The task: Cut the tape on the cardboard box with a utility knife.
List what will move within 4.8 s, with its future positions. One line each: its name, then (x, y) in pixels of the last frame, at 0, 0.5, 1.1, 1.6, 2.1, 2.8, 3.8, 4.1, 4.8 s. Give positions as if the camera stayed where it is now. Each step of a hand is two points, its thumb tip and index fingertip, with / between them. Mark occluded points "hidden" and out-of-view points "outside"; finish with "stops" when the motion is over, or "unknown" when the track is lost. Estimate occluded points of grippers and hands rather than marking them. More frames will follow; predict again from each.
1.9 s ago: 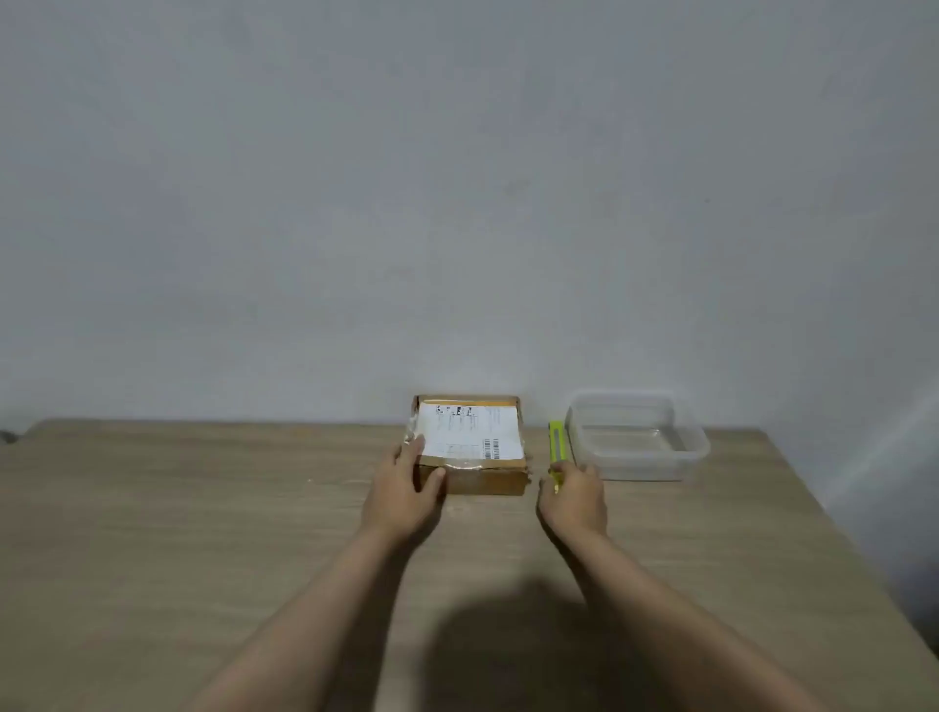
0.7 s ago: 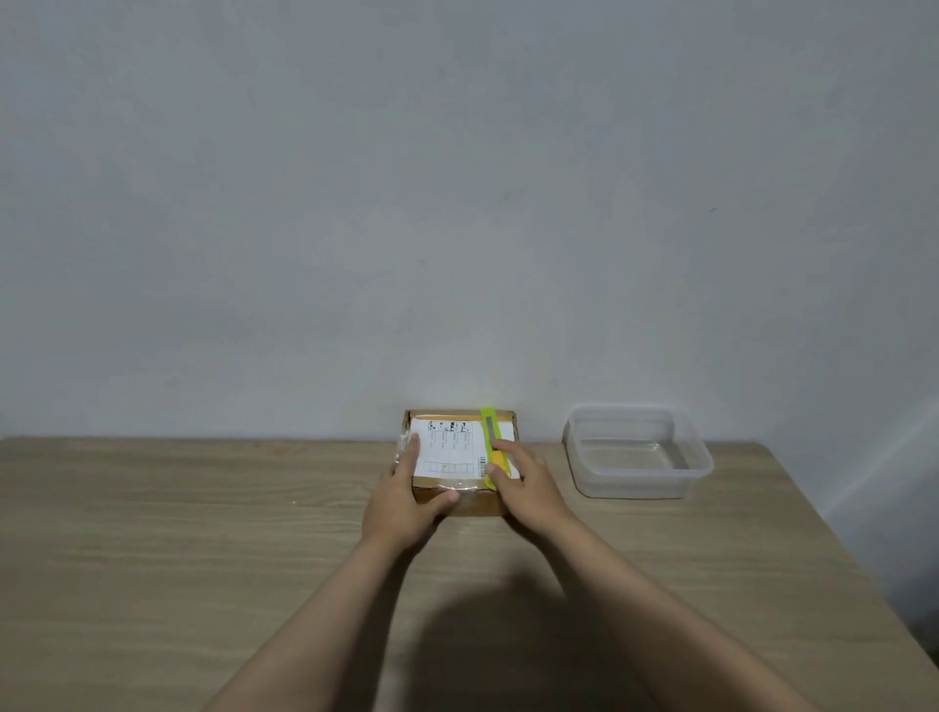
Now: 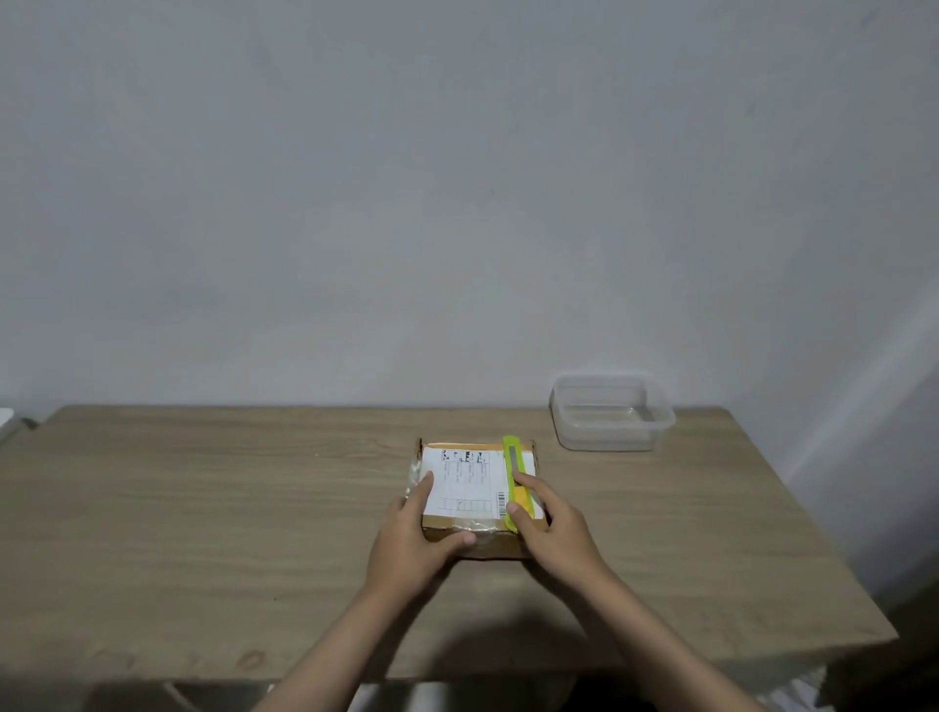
cardboard box with white label: (477, 495) (481, 526) (482, 526) (482, 525) (479, 526) (473, 524) (477, 525) (475, 526) (467, 547)
green and yellow utility knife: (516, 482) (555, 513) (590, 520) (580, 516) (563, 513) (541, 502) (571, 547) (571, 543) (562, 544)
left hand: (473, 534)/(428, 471) (474, 567)/(429, 502) (476, 570)/(430, 506) (476, 573)/(430, 510) (473, 570)/(432, 494) (474, 567)/(429, 492) (475, 565)/(429, 494) (450, 521)/(436, 492) (448, 592)/(439, 517)
right hand: (511, 506)/(511, 474) (557, 544)/(548, 505) (592, 537)/(582, 522) (590, 529)/(573, 511) (569, 524)/(556, 489) (534, 532)/(539, 508) (592, 564)/(565, 525) (583, 554)/(559, 519) (569, 559)/(552, 523)

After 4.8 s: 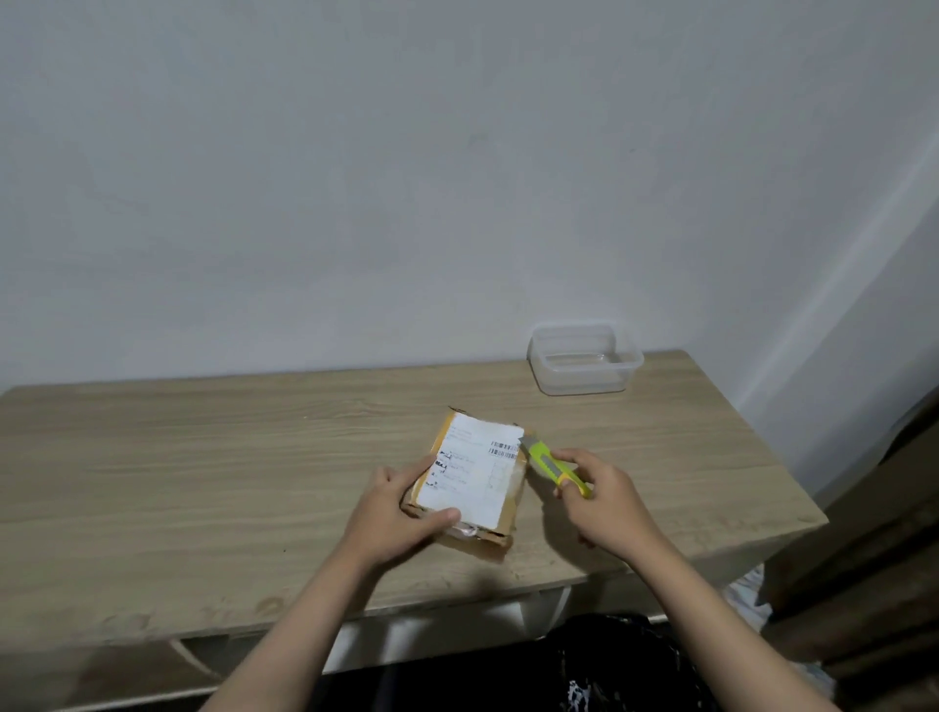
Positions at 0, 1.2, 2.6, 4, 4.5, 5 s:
cardboard box with white label: (471, 482) (478, 481) (488, 496) (515, 497) stops
green and yellow utility knife: (558, 470) (555, 469) (584, 494) (590, 473) (591, 486) (603, 510)
left hand: (459, 520)/(441, 459) (487, 530)/(442, 461) (440, 504)/(445, 458) (519, 554)/(474, 469) stops
right hand: (566, 482)/(547, 453) (567, 477)/(546, 453) (597, 504)/(574, 476) (607, 495)/(587, 458) (609, 507)/(592, 479) (621, 536)/(602, 505)

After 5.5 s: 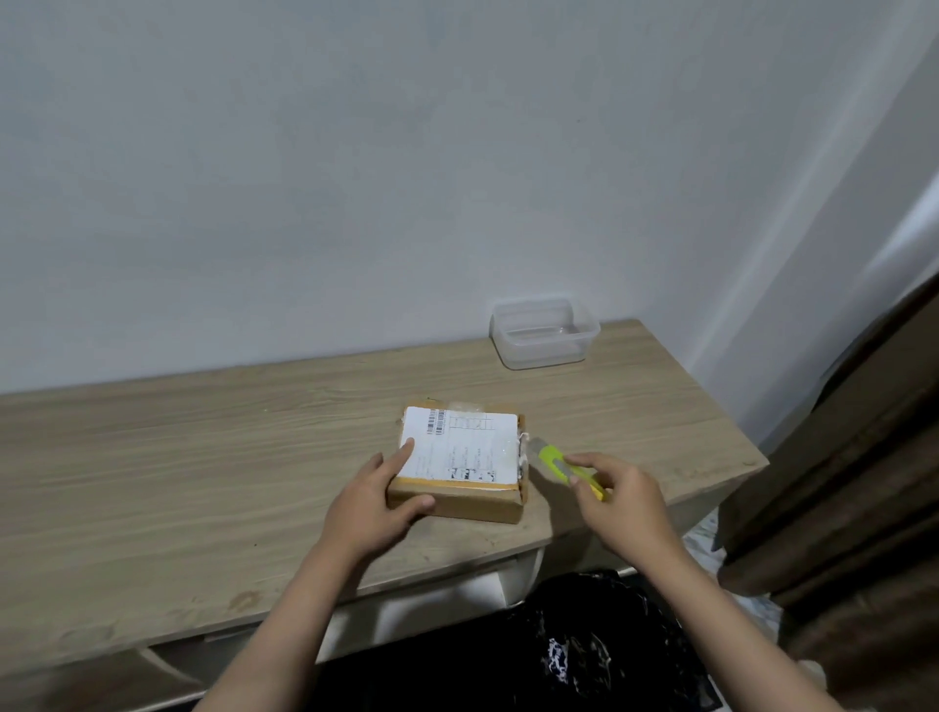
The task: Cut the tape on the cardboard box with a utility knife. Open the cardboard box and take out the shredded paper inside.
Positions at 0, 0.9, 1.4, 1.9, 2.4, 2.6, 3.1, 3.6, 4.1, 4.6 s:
cardboard box with white label: (459, 461) (425, 426) (416, 414) (391, 403) (380, 401) (380, 401) (380, 399) (380, 398) (392, 435) (399, 451)
green and yellow utility knife: (571, 473) (530, 432) (507, 422) (487, 403) (483, 369) (478, 361) stops
left hand: (436, 498)/(411, 438) (419, 476)/(400, 436) (480, 451)/(393, 421) (360, 452)/(339, 421) (331, 452)/(320, 411) (331, 452)/(318, 410) (336, 447)/(319, 413) (335, 444)/(320, 409) (334, 477)/(330, 440) (337, 500)/(337, 459)
right hand: (574, 481)/(562, 463) (535, 441)/(523, 410) (510, 428)/(499, 400) (490, 406)/(479, 381) (482, 374)/(479, 364) (477, 366)/(476, 358) (471, 369)/(473, 355) (444, 379)/(445, 359) (429, 442)/(439, 404) (425, 396)/(453, 356)

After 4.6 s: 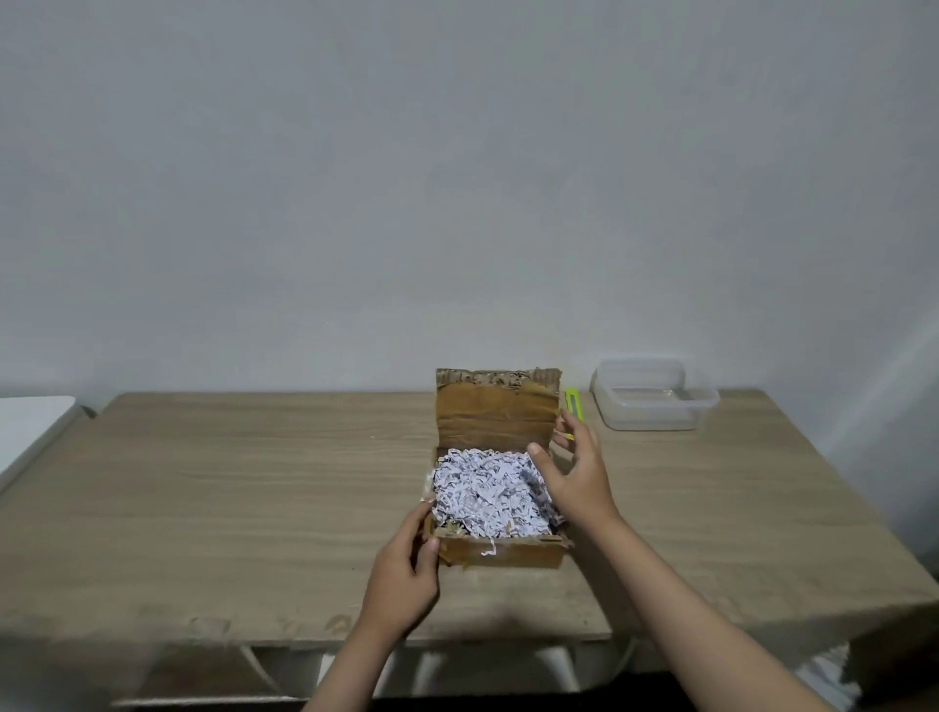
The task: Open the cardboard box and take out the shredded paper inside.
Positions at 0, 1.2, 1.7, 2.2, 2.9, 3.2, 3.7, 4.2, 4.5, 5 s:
left hand: (433, 541)/(436, 499) (484, 510)/(474, 459) (482, 510)/(480, 458) (489, 525)/(486, 468) (476, 542)/(491, 482) (468, 540)/(487, 480) (482, 536)/(486, 476) (476, 539)/(476, 481) (482, 527)/(480, 474) (489, 521)/(488, 479)
right hand: (529, 450)/(560, 412) (495, 516)/(522, 459) (507, 517)/(518, 463) (496, 525)/(506, 468) (493, 530)/(513, 468) (500, 532)/(513, 467) (507, 517)/(515, 469) (499, 521)/(510, 470) (499, 519)/(508, 471) (506, 523)/(507, 470)

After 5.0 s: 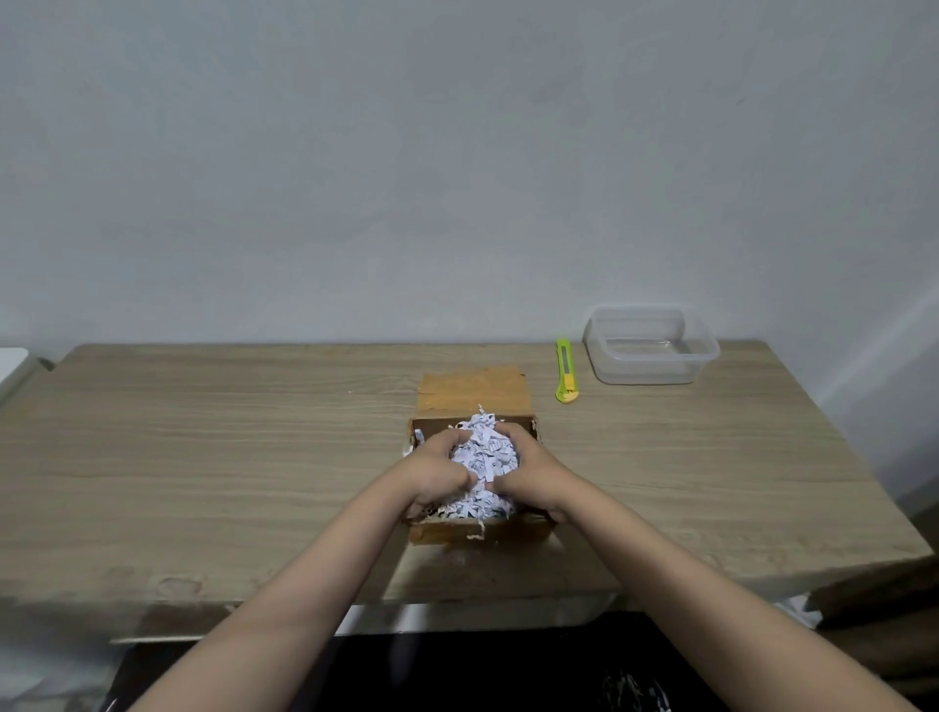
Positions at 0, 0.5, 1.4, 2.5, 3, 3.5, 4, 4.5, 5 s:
left hand: (470, 482)/(470, 438) (481, 465)/(467, 464) (471, 488)/(461, 442) (482, 474)/(462, 430) (477, 478)/(451, 418) (482, 491)/(466, 433) (474, 482)/(471, 425) (489, 475)/(454, 418) (493, 480)/(465, 422)
right hand: (487, 484)/(490, 428) (481, 450)/(495, 445) (485, 473)/(489, 432) (482, 465)/(490, 425) (485, 469)/(491, 428) (476, 470)/(490, 429) (476, 466)/(492, 425) (486, 469)/(491, 436) (491, 462)/(501, 428)

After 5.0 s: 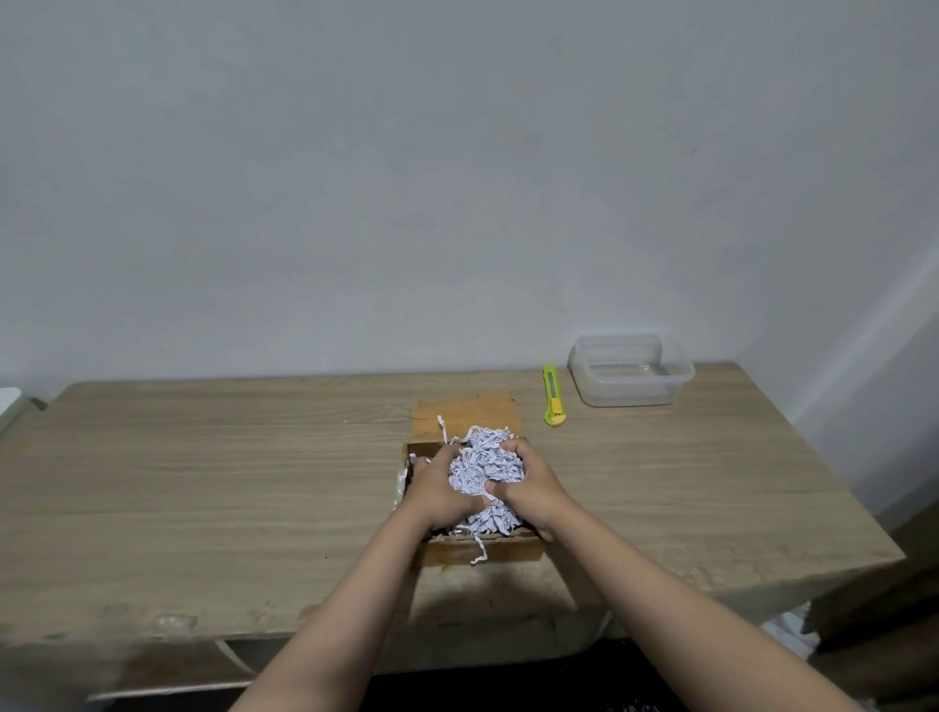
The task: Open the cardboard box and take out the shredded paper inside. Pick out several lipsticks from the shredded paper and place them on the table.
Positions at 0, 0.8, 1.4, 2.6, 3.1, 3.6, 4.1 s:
white shredded paper: (487, 474) (605, 415) (682, 475) (670, 471) (690, 471) stops
left hand: (487, 501)/(459, 446) (628, 439)/(582, 389) (704, 497)/(658, 442) (666, 505)/(653, 463) (665, 515)/(661, 481) (646, 538)/(609, 490) (660, 537)/(605, 483)
right hand: (485, 483)/(493, 450) (613, 422)/(616, 386) (700, 477)/(694, 439) (722, 489)/(703, 480) (727, 497)/(708, 492) (726, 507)/(722, 494) (736, 500)/(731, 492)

